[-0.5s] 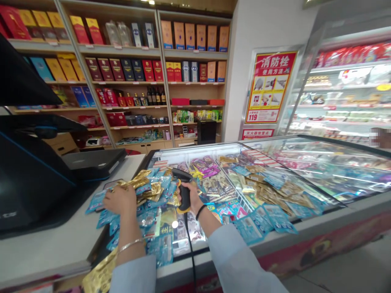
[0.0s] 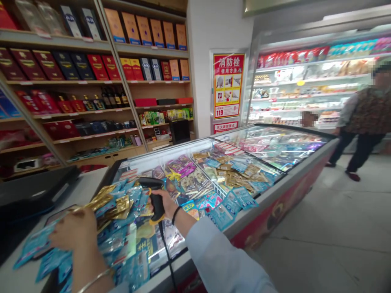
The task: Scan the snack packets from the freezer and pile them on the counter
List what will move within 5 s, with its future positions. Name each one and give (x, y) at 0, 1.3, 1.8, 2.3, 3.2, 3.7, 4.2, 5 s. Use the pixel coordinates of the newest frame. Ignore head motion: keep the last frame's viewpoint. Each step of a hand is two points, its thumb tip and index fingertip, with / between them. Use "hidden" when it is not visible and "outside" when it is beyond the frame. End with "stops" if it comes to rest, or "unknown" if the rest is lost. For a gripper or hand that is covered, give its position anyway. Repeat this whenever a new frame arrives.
black and yellow barcode scanner: (156, 198) (154, 199) (154, 199) (163, 178) (248, 169) (248, 170) (248, 168) (246, 172)
right hand: (152, 190)/(148, 195) (151, 191)/(148, 197) (151, 190)/(148, 196) (159, 172)/(155, 176) (248, 163)/(243, 164) (246, 163)/(243, 165) (247, 163)/(243, 166) (243, 166)/(240, 169)

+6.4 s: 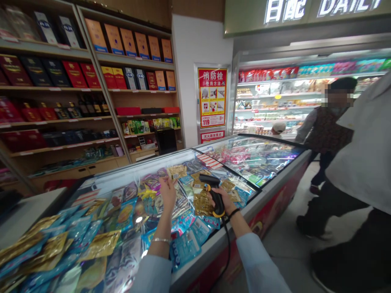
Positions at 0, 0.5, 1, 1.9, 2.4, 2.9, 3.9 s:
black and yellow barcode scanner: (215, 194) (200, 197) (100, 232) (94, 241) (112, 226) (191, 179) (198, 183)
gold snack packet: (177, 172) (135, 174) (14, 240) (34, 236) (41, 229) stops
left hand: (170, 177)/(169, 177) (113, 189)/(110, 191) outside outside outside (162, 182)/(160, 177) (174, 182)/(175, 178)
right hand: (212, 188)/(210, 189) (198, 193)/(193, 193) (95, 223)/(94, 235) (89, 232)/(85, 240) (107, 215)/(102, 220) (190, 175)/(187, 175) (195, 178)/(196, 181)

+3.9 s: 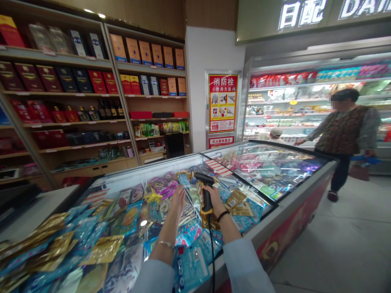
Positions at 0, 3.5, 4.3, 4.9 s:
black and yellow barcode scanner: (206, 191) (125, 224) (213, 196) (216, 195)
left hand: (180, 188)/(181, 184) (49, 217)/(28, 210) (185, 189)/(183, 184) (195, 184)/(200, 187)
right hand: (203, 186)/(204, 189) (120, 208)/(117, 218) (213, 188)/(209, 191) (215, 189)/(212, 191)

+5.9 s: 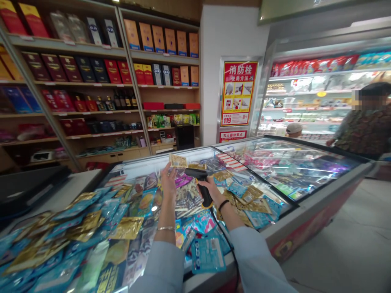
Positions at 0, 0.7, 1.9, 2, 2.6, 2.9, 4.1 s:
black and yellow barcode scanner: (202, 186) (204, 185) (123, 206) (123, 212) (120, 215) (121, 216) (246, 182)
gold snack packet: (178, 162) (171, 161) (85, 202) (74, 207) (77, 204) (77, 204) hidden
left hand: (160, 170)/(169, 163) (152, 172)/(161, 164) unknown
right hand: (198, 182)/(198, 184) (201, 179)/(201, 182) (118, 198)/(119, 202) (118, 201)/(118, 206) (114, 207)/(118, 212) (115, 208)/(118, 212) (246, 176)/(242, 177)

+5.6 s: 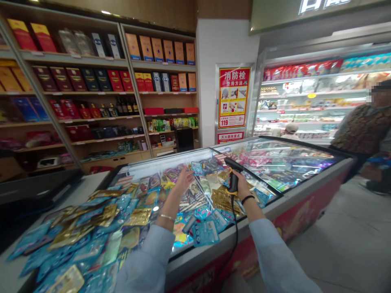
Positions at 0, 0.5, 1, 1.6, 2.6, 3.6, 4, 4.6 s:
black and yellow barcode scanner: (233, 176) (173, 182) (165, 192) (165, 192) (128, 204) (130, 210) (147, 196) (213, 176)
blue snack packet: (197, 168) (150, 168) (143, 172) (141, 172) (76, 200) hidden hidden hidden
left hand: (186, 165)/(193, 169) (138, 174)/(148, 174) (126, 180)/(139, 178) (125, 181)/(139, 177) (64, 210)/(72, 204) (71, 203)/(79, 201) (84, 194)/(92, 193) (180, 171)/(182, 173)
right hand: (232, 170)/(231, 173) (169, 177)/(170, 180) (161, 187)/(162, 191) (161, 187)/(162, 191) (124, 198)/(125, 202) (124, 202)/(125, 207) (144, 188)/(145, 192) (212, 170)/(210, 172)

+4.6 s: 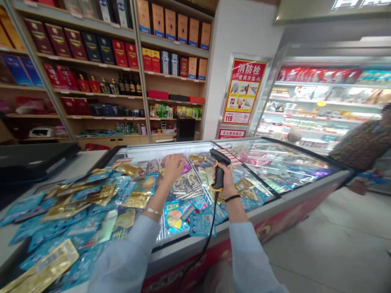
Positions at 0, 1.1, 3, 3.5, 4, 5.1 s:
black and yellow barcode scanner: (219, 169) (239, 179) (218, 167) (175, 174) (128, 191) (157, 178)
gold snack packet: hidden (216, 188) (179, 152) (122, 162) (84, 184) hidden
left hand: (183, 160)/(185, 162) (208, 182)/(208, 185) (170, 156)/(160, 152) (104, 170)/(110, 166) (75, 184)/(70, 188) (89, 177)/(80, 168)
right hand: (218, 163)/(216, 165) (239, 173)/(235, 175) (215, 161)/(214, 164) (170, 166)/(170, 170) (122, 186)/(123, 190) (153, 172)/(152, 176)

